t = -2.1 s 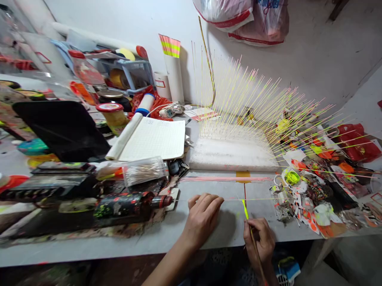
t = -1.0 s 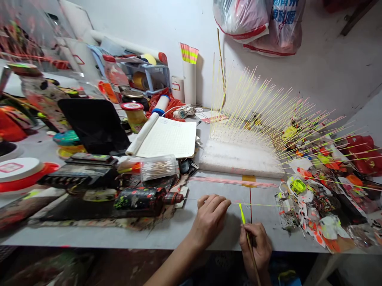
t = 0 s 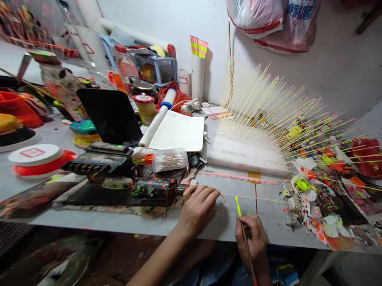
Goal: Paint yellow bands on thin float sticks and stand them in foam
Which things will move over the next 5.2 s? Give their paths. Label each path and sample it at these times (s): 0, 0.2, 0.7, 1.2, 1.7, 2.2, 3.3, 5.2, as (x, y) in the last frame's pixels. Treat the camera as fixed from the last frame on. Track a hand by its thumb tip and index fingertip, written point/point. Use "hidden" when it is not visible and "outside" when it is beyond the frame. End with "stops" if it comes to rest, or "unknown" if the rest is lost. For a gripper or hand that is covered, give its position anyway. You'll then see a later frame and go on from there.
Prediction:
paintbrush with yellow tip: (245, 239) (244, 238) (246, 236) (246, 236) (231, 235) (234, 233) (218, 234) (283, 229)
thin pink float stick: (230, 195) (230, 196) (231, 195) (231, 196) (231, 196) (231, 196) (225, 196) (260, 92)
left hand: (216, 196)/(221, 195) (215, 196)/(221, 196) (214, 197)/(221, 196) (212, 197)/(221, 196) (213, 197)/(220, 197) (213, 197)/(220, 197) (201, 197)/(210, 194) (261, 146)/(258, 149)
right hand: (241, 223)/(238, 222) (239, 222)/(237, 220) (241, 222)/(238, 221) (242, 229)/(239, 227) (230, 221)/(225, 221) (232, 221)/(227, 221) (217, 222)/(212, 220) (281, 223)/(279, 223)

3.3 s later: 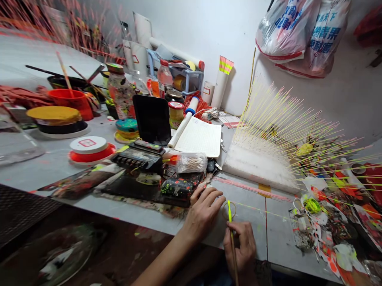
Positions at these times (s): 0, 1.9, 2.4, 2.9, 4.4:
paintbrush with yellow tip: (233, 242) (296, 249) (294, 249) (292, 248) (346, 221)
thin pink float stick: (240, 204) (279, 109) (281, 126) (280, 127) hidden
left hand: (218, 202)/(226, 201) (274, 160)/(271, 162) (272, 159)/(272, 160) (275, 160)/(272, 157) (245, 182)/(240, 184)
right hand: (232, 230)/(228, 227) (293, 243)/(292, 242) unknown

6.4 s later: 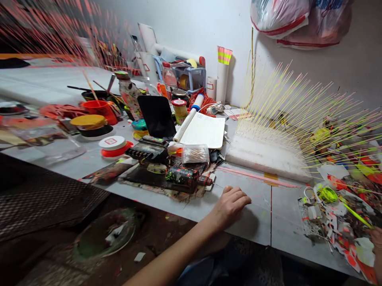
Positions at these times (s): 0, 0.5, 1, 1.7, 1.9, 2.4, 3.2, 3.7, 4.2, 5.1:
paintbrush with yellow tip: hidden outside (349, 280) (320, 257) (319, 256) (320, 257) (308, 250) (309, 251) (298, 245) (289, 244)
thin pink float stick: (255, 204) (259, 194) stops
left hand: (244, 200)/(250, 205) (253, 192)/(256, 194) (258, 193)/(260, 194) (256, 192)/(259, 192) (256, 192)/(259, 193) (256, 193)/(260, 193) (254, 193)/(259, 193) (251, 194)/(257, 193) (255, 193)/(259, 194) (254, 194)/(259, 195)

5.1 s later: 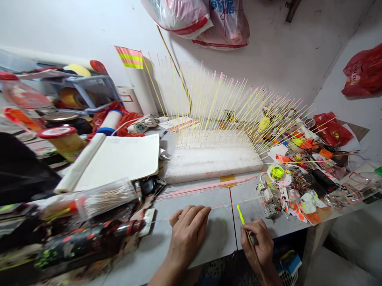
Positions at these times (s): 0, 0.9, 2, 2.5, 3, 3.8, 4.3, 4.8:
paintbrush with yellow tip: (251, 242) (249, 243) (242, 244) (228, 252) (231, 249) (216, 256) (218, 256) (199, 264)
thin pink float stick: (213, 208) (211, 209) (211, 210) (204, 213) (204, 212) (202, 214) (204, 214) (193, 216)
left hand: (205, 212)/(211, 210) (202, 214)/(211, 212) (201, 215)/(210, 213) (183, 220)/(193, 217) (184, 220)/(194, 217) (183, 221)/(193, 218) (181, 222)/(193, 218) (166, 227)/(177, 221)
right hand: (245, 230)/(243, 231) (244, 230)/(241, 231) (237, 234)/(234, 234) (222, 237)/(218, 238) (224, 236)/(222, 235) (209, 241)/(205, 242) (214, 244)/(208, 246) (196, 250)/(189, 251)

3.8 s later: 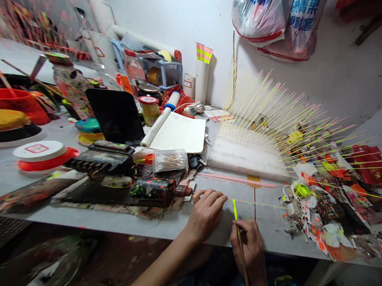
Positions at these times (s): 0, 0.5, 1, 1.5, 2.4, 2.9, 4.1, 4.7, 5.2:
paintbrush with yellow tip: (241, 242) (243, 243) (229, 242) (230, 240) (216, 241) (219, 238) (277, 237) (279, 237) (281, 236)
thin pink float stick: (236, 201) (237, 201) (229, 199) (230, 201) (225, 199) (226, 200) (280, 89) (273, 120) (274, 119)
left hand: (221, 200)/(228, 201) (220, 200)/(228, 201) (208, 199)/(216, 199) (207, 199)/(216, 199) (199, 199)/(208, 197) (201, 198)/(209, 198) (264, 154)/(264, 156) stops
right hand: (236, 227)/(233, 226) (240, 232)/(237, 231) (227, 229)/(222, 227) (229, 227)/(224, 226) (215, 228)/(210, 224) (218, 226)/(214, 224) (274, 233)/(274, 231) unknown

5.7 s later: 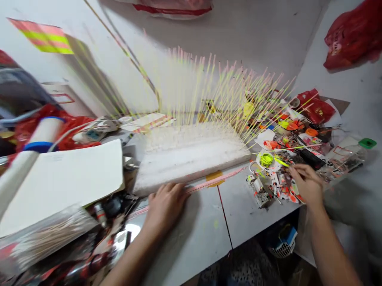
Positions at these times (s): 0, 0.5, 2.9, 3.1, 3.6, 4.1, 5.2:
paintbrush with yellow tip: (301, 175) (288, 158) hidden (309, 201) (282, 222) (275, 225) (269, 226)
thin pink float stick: hidden hidden (192, 220) (198, 214) stops
left hand: (188, 191)/(189, 188) (181, 191)/(182, 195) (183, 227)/(193, 225) (188, 221)/(193, 220) (188, 223)/(193, 219) (187, 222)/(192, 217) (188, 221)/(193, 216)
right hand: (289, 169)/(290, 168) (268, 153)/(272, 155) unknown

